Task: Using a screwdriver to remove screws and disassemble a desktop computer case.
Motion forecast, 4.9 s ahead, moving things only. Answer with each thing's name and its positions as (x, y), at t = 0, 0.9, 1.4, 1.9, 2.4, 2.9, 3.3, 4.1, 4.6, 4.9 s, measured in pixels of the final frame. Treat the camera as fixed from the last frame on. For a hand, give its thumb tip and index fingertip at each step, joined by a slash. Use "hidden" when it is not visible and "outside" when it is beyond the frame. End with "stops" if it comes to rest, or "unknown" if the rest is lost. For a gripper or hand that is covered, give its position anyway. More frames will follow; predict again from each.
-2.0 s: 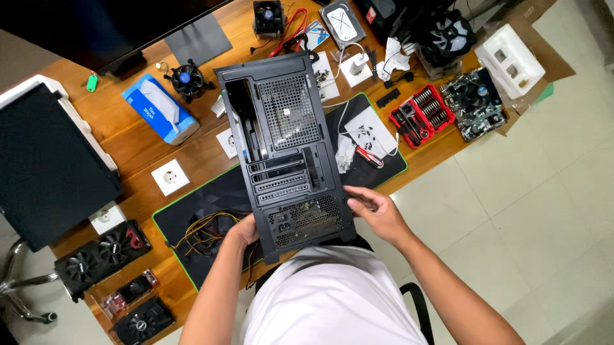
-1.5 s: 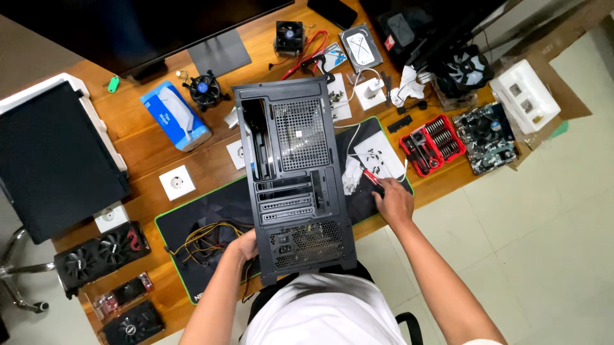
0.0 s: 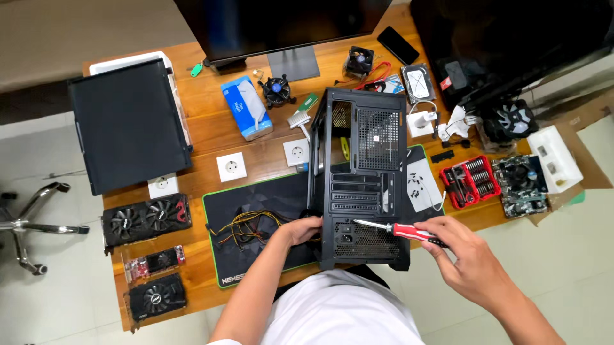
red and white handled screwdriver: (405, 231) (381, 229) (359, 226) (356, 225) (360, 219) (361, 225) (355, 231) (363, 234) stops
right hand: (425, 243)/(415, 225) (418, 243)/(394, 226) (372, 242)/(360, 214) (349, 243)/(356, 196) (347, 227)/(368, 188) (345, 243)/(381, 225) (343, 242)/(377, 240) (343, 249)/(374, 205) (361, 241)/(367, 235) (367, 253)/(360, 214)

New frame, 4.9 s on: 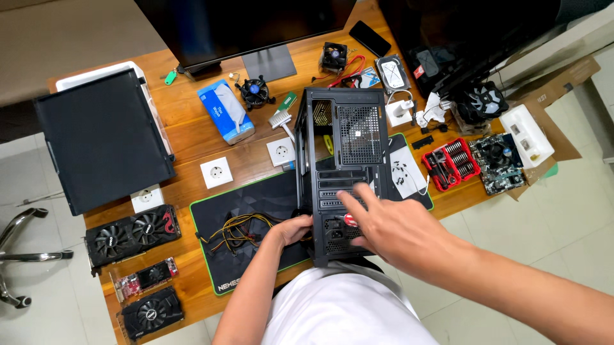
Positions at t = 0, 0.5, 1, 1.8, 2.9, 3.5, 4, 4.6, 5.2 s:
red and white handled screwdriver: (351, 220) (358, 200) (430, 225) (421, 265) (415, 263) (401, 238) (359, 246) (359, 244) (371, 244)
left hand: (322, 216)/(323, 222) (319, 215)/(324, 221) (318, 222)/(326, 214) (334, 243)/(325, 232) (332, 243)/(323, 235) (331, 240)/(317, 219) (322, 238)/(324, 231) (327, 232)/(313, 219) (324, 234)/(322, 223)
right hand: (357, 239)/(347, 201) (366, 211)/(365, 192) (448, 187)/(429, 182) (386, 232)/(389, 222) (382, 231)/(390, 223) (384, 241)/(386, 231) (354, 240)/(352, 238) (350, 233)/(352, 241) (353, 238)/(356, 234)

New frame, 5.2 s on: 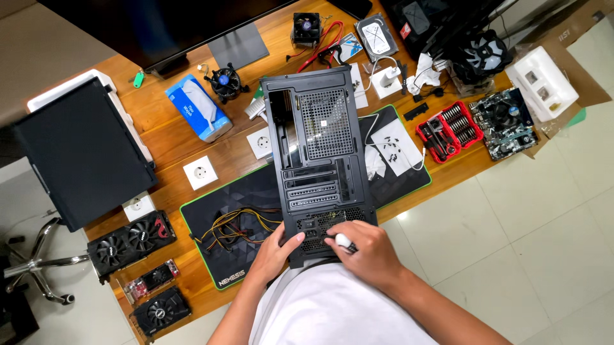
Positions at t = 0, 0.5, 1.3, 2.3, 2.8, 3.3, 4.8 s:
black desktop computer case: (319, 165) (318, 167) (330, 160) (329, 159) (330, 159) (325, 167) (323, 172)
red and white handled screwdriver: (345, 244) (448, 205) (424, 164) (413, 154) (406, 142) (426, 172) (393, 215)
left hand: (302, 234)/(303, 220) (272, 224)/(260, 200) (385, 217)/(385, 214) (383, 219)/(387, 216) (375, 220)/(380, 218) (352, 213)/(352, 198) (343, 228)/(346, 220)
right hand: (327, 240)/(329, 235) (444, 171)/(447, 168) (412, 156)/(415, 153) (401, 150)/(405, 147) (401, 141)/(401, 141) (396, 173)/(406, 166) (366, 214)/(373, 210)

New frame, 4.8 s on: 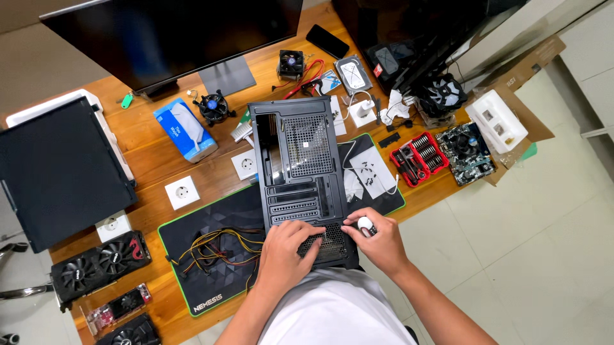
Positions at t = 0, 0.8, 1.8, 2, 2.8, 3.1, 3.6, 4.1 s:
black desktop computer case: (302, 187) (301, 184) (302, 182) (304, 181) (292, 181) (292, 181) (290, 182) (287, 186)
red and white handled screwdriver: (366, 227) (395, 184) (376, 166) (379, 165) (303, 258) (297, 260) (301, 252) (369, 219)
left hand: (320, 239)/(323, 232) (320, 234)/(324, 228) (303, 231)/(307, 223) (287, 231)/(290, 225) (258, 258)/(259, 245) (253, 257)/(255, 245) (254, 256)/(255, 245) (291, 247)/(292, 244)
right hand: (342, 227)/(348, 223) (383, 183)/(385, 180) (368, 169)/(371, 170) (373, 165)/(375, 163) (290, 264)/(292, 265) (291, 266)/(289, 267) (287, 262)/(291, 257) (367, 195)/(375, 193)

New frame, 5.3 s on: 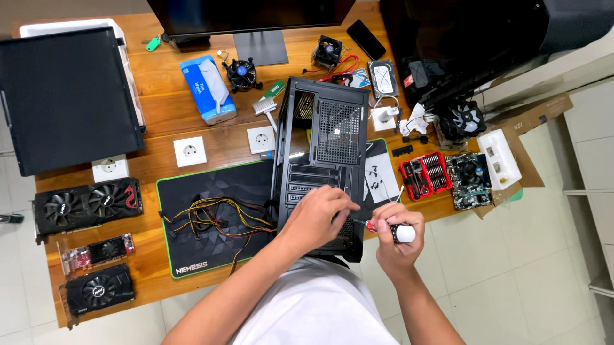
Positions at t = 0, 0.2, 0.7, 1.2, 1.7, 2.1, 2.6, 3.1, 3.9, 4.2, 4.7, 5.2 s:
red and white handled screwdriver: (382, 228) (380, 231) (376, 222) (380, 227) (380, 225) (381, 222) (379, 226) (383, 229) (379, 228) (389, 230) (377, 223) (369, 224)
left hand: (346, 210)/(354, 211) (352, 212)/(360, 209) (375, 232)/(378, 222) (375, 239)/(388, 226) (378, 237)/(385, 231) (377, 232)/(382, 227) (374, 233)/(385, 223) (282, 178)/(284, 162) (296, 219)/(284, 185) stops
right hand: (382, 218)/(391, 223) (376, 222)/(383, 226) (368, 236)/(377, 198) (383, 244)/(423, 246) (390, 236)/(405, 223) (401, 234)/(395, 212) (395, 240)/(390, 220) (385, 237)/(389, 215) (407, 237)/(403, 232) (387, 231)/(403, 235) (397, 233)/(397, 227) (388, 234)/(384, 230)

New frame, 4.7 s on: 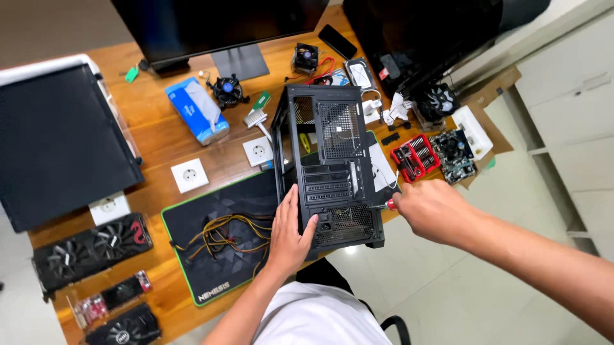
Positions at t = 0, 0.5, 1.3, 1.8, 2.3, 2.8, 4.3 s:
red and white handled screwdriver: (391, 204) (385, 207) (389, 210) (401, 213) (390, 211) (389, 208) (394, 211)
right hand: (413, 209)/(411, 204) (404, 212)/(400, 209) (412, 218)/(406, 213) (399, 220)/(402, 214) (408, 218)/(404, 214) (411, 216)/(408, 210) (413, 222)/(404, 205)

